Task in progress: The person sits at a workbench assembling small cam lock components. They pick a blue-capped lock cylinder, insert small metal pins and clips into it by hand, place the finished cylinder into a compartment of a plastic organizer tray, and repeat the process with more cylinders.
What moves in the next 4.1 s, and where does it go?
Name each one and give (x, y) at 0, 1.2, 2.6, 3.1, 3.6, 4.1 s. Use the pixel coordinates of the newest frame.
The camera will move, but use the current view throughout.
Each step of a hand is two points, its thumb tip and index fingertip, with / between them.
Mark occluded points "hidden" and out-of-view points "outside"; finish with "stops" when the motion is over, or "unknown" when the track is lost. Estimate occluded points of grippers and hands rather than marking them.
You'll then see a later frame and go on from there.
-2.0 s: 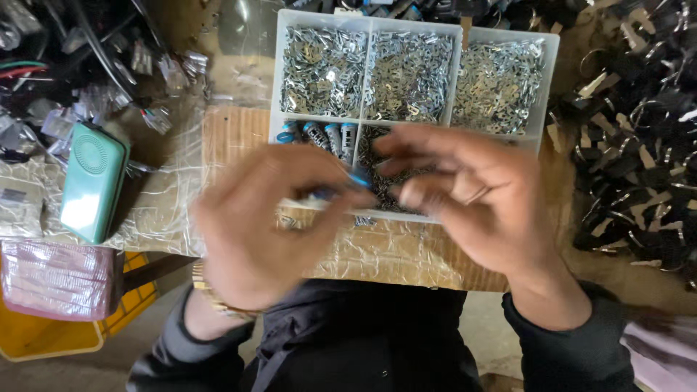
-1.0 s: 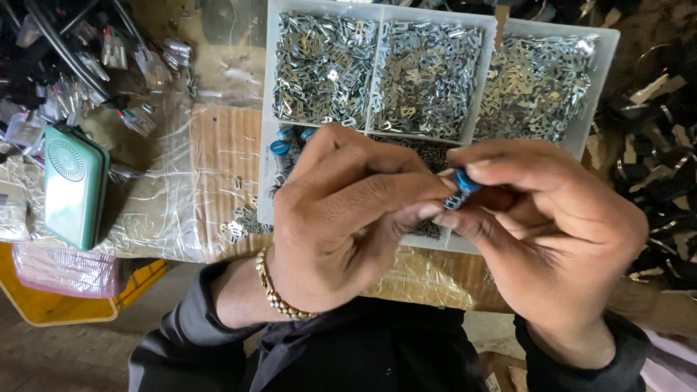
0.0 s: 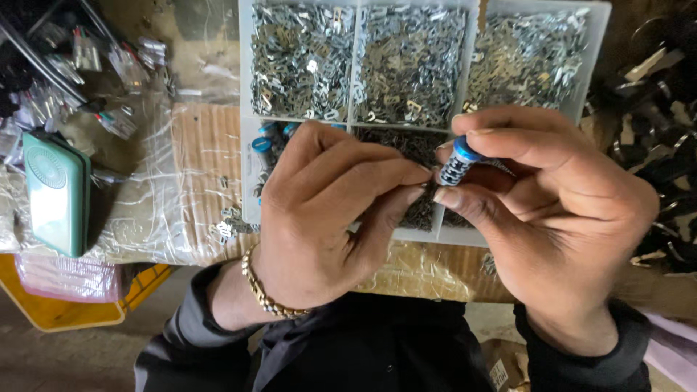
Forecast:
blue-capped grey lock cylinder: (457, 162) (435, 189) (438, 186) (460, 161) (442, 184) (440, 194)
left hand: (416, 183)/(411, 169) (404, 194)/(379, 181) (412, 204)/(386, 195) (411, 174)/(416, 160) (410, 197)/(383, 175) (411, 201)/(378, 186)
right hand: (454, 183)/(476, 135) (437, 196)/(455, 167) (441, 195)/(458, 171) (451, 180)/(477, 137) (444, 189)/(464, 161) (438, 198)/(461, 170)

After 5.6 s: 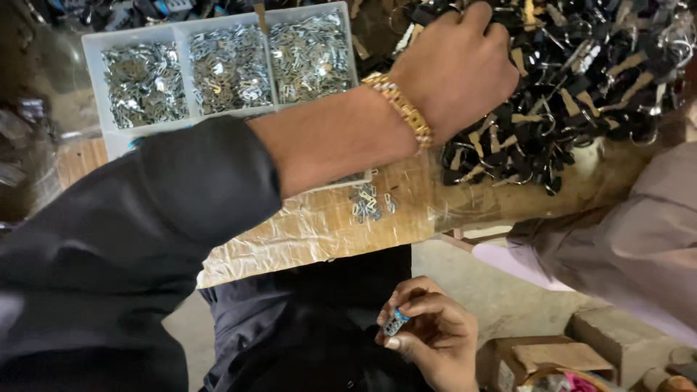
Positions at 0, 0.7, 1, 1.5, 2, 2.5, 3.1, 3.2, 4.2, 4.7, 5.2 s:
blue-capped grey lock cylinder: (395, 321) (503, 257) (455, 204) (423, 266) (291, 315) (307, 301) (306, 324) (305, 328) (320, 313) (347, 309) (345, 300)
pair of black-headed keys on a ring: hidden (422, 278) (400, 224) stops
left hand: (468, 87)/(475, 75) (360, 290)/(369, 270) (347, 259)/(356, 237) (237, 284)/(237, 268) (221, 293)/(197, 261) (270, 307)/(255, 294) (297, 337)/(284, 329) (297, 335)/(285, 328) (276, 280)/(264, 244) (262, 302)/(263, 288) (326, 322)/(325, 302)
right hand: (391, 338)/(404, 312) (481, 269)/(514, 241) (450, 225)/(479, 198) (417, 285)/(437, 241) (296, 331)/(291, 294) (308, 313)/(309, 280) (314, 341)/(309, 315) (314, 344)/(308, 319) (323, 333)/(325, 298) (349, 324)/(351, 282) (352, 323)/(351, 294)

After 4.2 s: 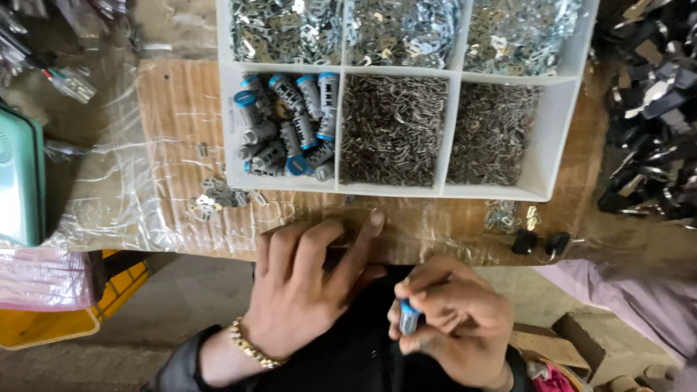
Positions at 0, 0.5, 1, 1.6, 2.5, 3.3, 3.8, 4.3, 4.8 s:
blue-capped grey lock cylinder: (409, 317) (438, 319) (430, 303) (475, 317) (361, 314) (398, 299) (400, 320) (410, 318) (421, 316)
blue-capped grey lock cylinder: hidden (304, 289) hidden hidden hidden (279, 302) hidden hidden hidden
left hand: (363, 268)/(362, 229) (342, 287)/(353, 278) (419, 332)/(429, 315) (413, 285)/(428, 259) (346, 330)/(338, 318) (327, 304)/(333, 297) (391, 334)/(394, 330) (359, 339)/(369, 317) (350, 263)/(355, 254)
right hand: (409, 338)/(419, 303) (436, 334)/(449, 291) (433, 328)/(440, 300) (473, 336)/(485, 303) (372, 332)/(366, 298) (400, 318)/(407, 275) (406, 347)/(406, 310) (381, 349)/(376, 316) (426, 332)/(429, 299)

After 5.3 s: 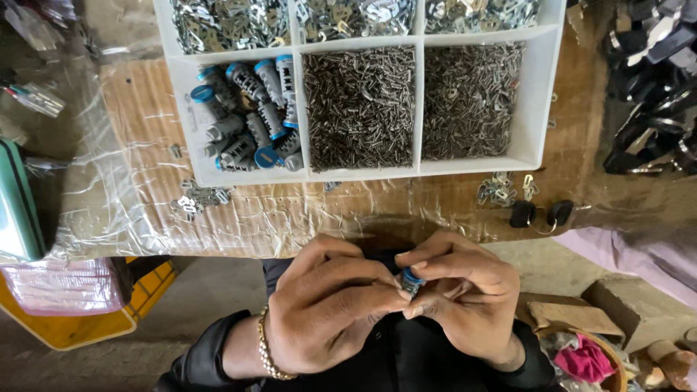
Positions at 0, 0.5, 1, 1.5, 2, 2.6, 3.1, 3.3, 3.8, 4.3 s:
blue-capped grey lock cylinder: (409, 283) (411, 286) (387, 336) (486, 306) (431, 290) (533, 304) (459, 259) (382, 277) (394, 312) (378, 311)
pair of black-headed keys on a ring: (541, 216) (541, 216) (541, 216) (541, 216) (541, 216) (541, 216) (339, 272) (313, 283) (336, 340) (348, 321)
left hand: (389, 303)/(394, 296) (392, 316)/(397, 302) (389, 351)/(386, 316) (421, 254)/(438, 239) (423, 315)/(421, 308) (492, 294)/(516, 255) (388, 289)/(368, 252) (356, 292)/(333, 274) (380, 342)/(358, 327) (354, 351)/(351, 339)
right hand: (412, 296)/(417, 267) (419, 298)/(420, 269) (407, 352)/(399, 325) (484, 323)/(499, 287) (436, 306)/(437, 274) (537, 326)/(529, 295) (477, 268)/(475, 245) (407, 274)/(393, 260) (407, 306)/(400, 293) (393, 306)/(390, 292)

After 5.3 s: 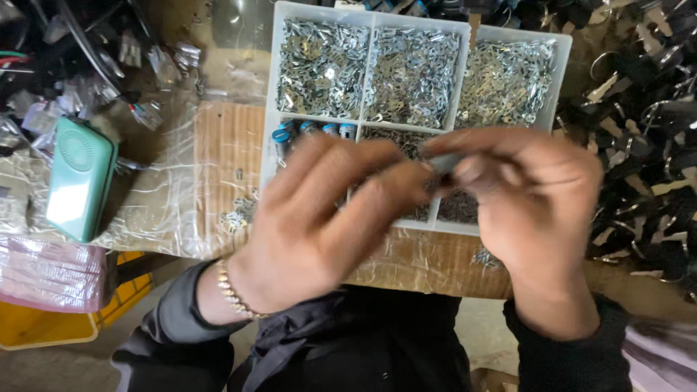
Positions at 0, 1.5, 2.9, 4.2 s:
blue-capped grey lock cylinder: (444, 166) (442, 187) (435, 191) (441, 187)
left hand: (406, 198)/(393, 179) (422, 194)/(418, 175) (421, 194)/(408, 184) (419, 190)/(410, 171)
right hand: (459, 162)/(454, 140) (443, 194)/(458, 165) (442, 191)/(454, 170) (445, 193)/(464, 168)

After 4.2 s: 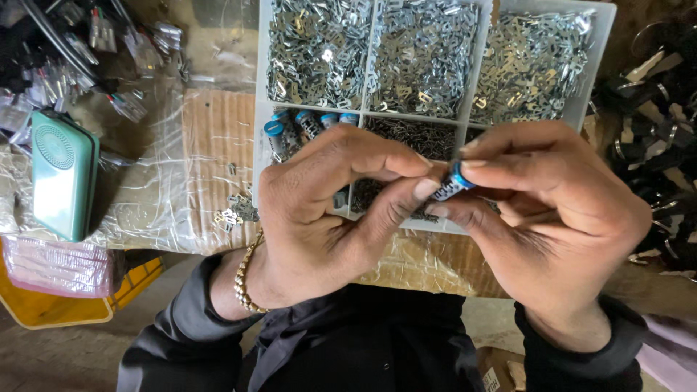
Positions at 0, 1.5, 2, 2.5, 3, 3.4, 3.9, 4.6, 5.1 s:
blue-capped grey lock cylinder: (452, 183) (466, 163) (452, 187) (426, 192) (401, 204) (413, 222) (420, 227) (374, 170) (355, 148)
left hand: (427, 189)/(418, 168) (411, 167)/(416, 156) (424, 193)/(398, 170) (400, 187)/(377, 167) (335, 209)/(344, 188) (335, 190)/(323, 175) (339, 160)/(325, 148) (343, 150)/(330, 138) (355, 154)/(343, 136)
right hand: (456, 190)/(479, 162) (462, 175)/(490, 143) (449, 195)/(479, 174) (414, 206)/(439, 184) (405, 211)/(419, 207) (389, 238)/(403, 226) (380, 237)/(397, 232) (417, 232)/(423, 215) (596, 242)/(606, 234)

